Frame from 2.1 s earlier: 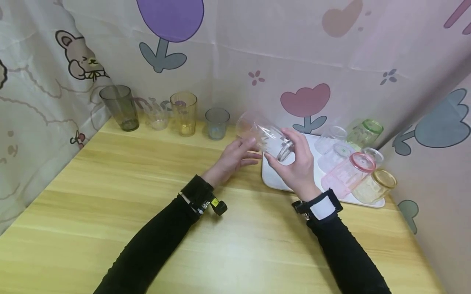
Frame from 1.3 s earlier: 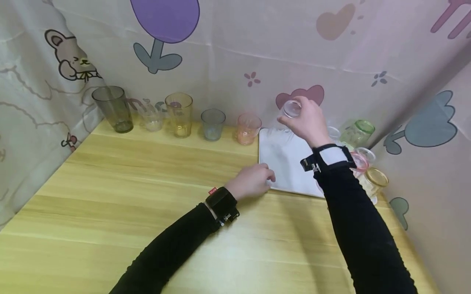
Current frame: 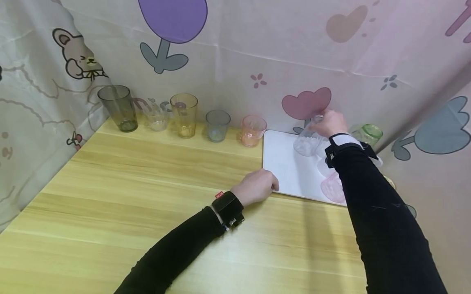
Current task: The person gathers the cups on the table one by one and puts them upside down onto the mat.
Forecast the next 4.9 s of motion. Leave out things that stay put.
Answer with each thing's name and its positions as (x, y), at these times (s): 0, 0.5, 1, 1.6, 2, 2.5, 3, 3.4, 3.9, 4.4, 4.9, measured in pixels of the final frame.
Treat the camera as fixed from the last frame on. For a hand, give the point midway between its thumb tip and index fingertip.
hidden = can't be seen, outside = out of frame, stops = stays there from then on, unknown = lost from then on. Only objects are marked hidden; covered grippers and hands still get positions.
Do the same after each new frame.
tall clear glass: (309, 137) (320, 134) stops
small blue cup: (217, 126) (217, 126) (217, 126) (217, 126) (218, 124) (218, 124) (219, 123) (222, 117) (241, 114) (265, 124) (275, 134)
left hand: (278, 192) (280, 186) (260, 136) (220, 115) (216, 121) (218, 123) (219, 119) (222, 110) (239, 105) (263, 117) (273, 125)
right hand: (319, 121) (323, 108) (303, 115) (267, 171) (269, 182) (269, 187) (269, 187) (269, 187) (273, 152) (283, 141) (280, 141)

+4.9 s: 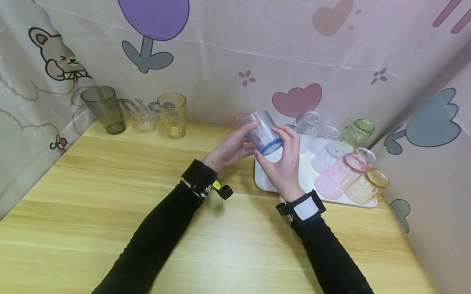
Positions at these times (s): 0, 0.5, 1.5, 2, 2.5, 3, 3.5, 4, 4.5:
small blue cup: (263, 132) (273, 127) (299, 132) (298, 142) (297, 152) (297, 154) (297, 155) (303, 154) (303, 154)
left hand: (262, 123) (265, 126) (273, 178) (268, 191) (267, 189) (267, 189) (267, 189) (266, 172) (240, 125)
right hand: (269, 139) (280, 132) (307, 117) (306, 130) (306, 138) (308, 140) (311, 141) (301, 128) (275, 143)

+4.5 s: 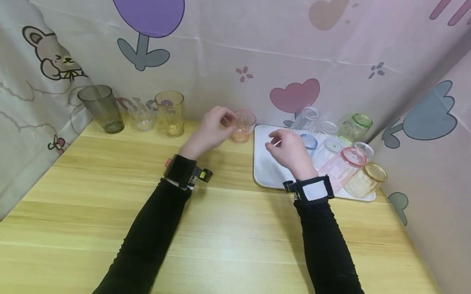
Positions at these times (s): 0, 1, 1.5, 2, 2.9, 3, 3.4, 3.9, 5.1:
tall yellow glass: (170, 113) (170, 113) (169, 110) (171, 110) (194, 107) (197, 107) (206, 104) (232, 114) (269, 109)
left hand: (238, 123) (164, 91) (168, 105) (170, 107) (187, 100) (191, 98) (201, 99) (226, 105) (253, 122)
right hand: (273, 139) (259, 161) (258, 164) (258, 164) (258, 163) (259, 163) (256, 141) (252, 125) (284, 110)

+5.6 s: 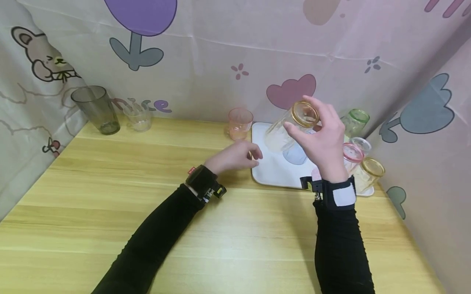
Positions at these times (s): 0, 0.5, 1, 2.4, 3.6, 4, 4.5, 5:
tall yellow glass: (291, 127) (302, 148) (301, 159) (307, 159) stops
small clear glass: (139, 115) (139, 115) (139, 115) (139, 115) hidden (138, 114) (136, 113) (149, 114)
left hand: (263, 163) (260, 183) (259, 182) (252, 156) (136, 99) (135, 110) (136, 110) (145, 105)
right hand: (300, 110) (302, 129) (304, 143) (294, 130) (256, 176) stops

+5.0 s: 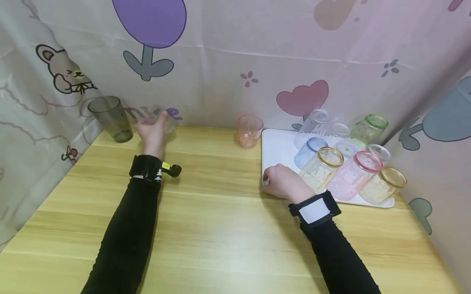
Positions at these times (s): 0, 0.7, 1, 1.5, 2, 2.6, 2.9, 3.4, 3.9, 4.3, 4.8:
small clear glass: (160, 122) (198, 122) (221, 127) (247, 137) (253, 143) (270, 127) (266, 117) (274, 111) (278, 126) (281, 133) (280, 134)
left hand: (156, 113) (190, 113) (215, 121) (243, 130) (252, 132) (265, 141) (275, 167) (277, 194) stops
right hand: (270, 187) (262, 160) (263, 146) (261, 143) (258, 146) (276, 124) (274, 111) (276, 106) (283, 115) (284, 123) (284, 128)

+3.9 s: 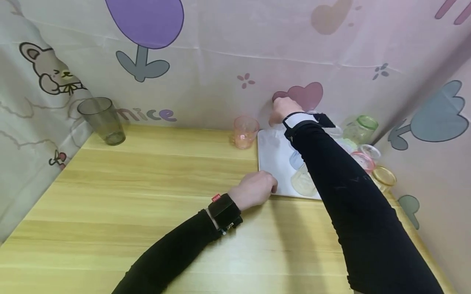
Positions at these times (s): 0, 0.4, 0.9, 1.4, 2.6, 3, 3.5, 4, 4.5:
left hand: (273, 193) (274, 194) (273, 193) (272, 190) (243, 130) (246, 132) (248, 132) (245, 129) (255, 128)
right hand: (279, 117) (281, 124) (281, 130) (289, 116) (265, 173) (267, 188) (268, 192) (266, 173) (273, 146)

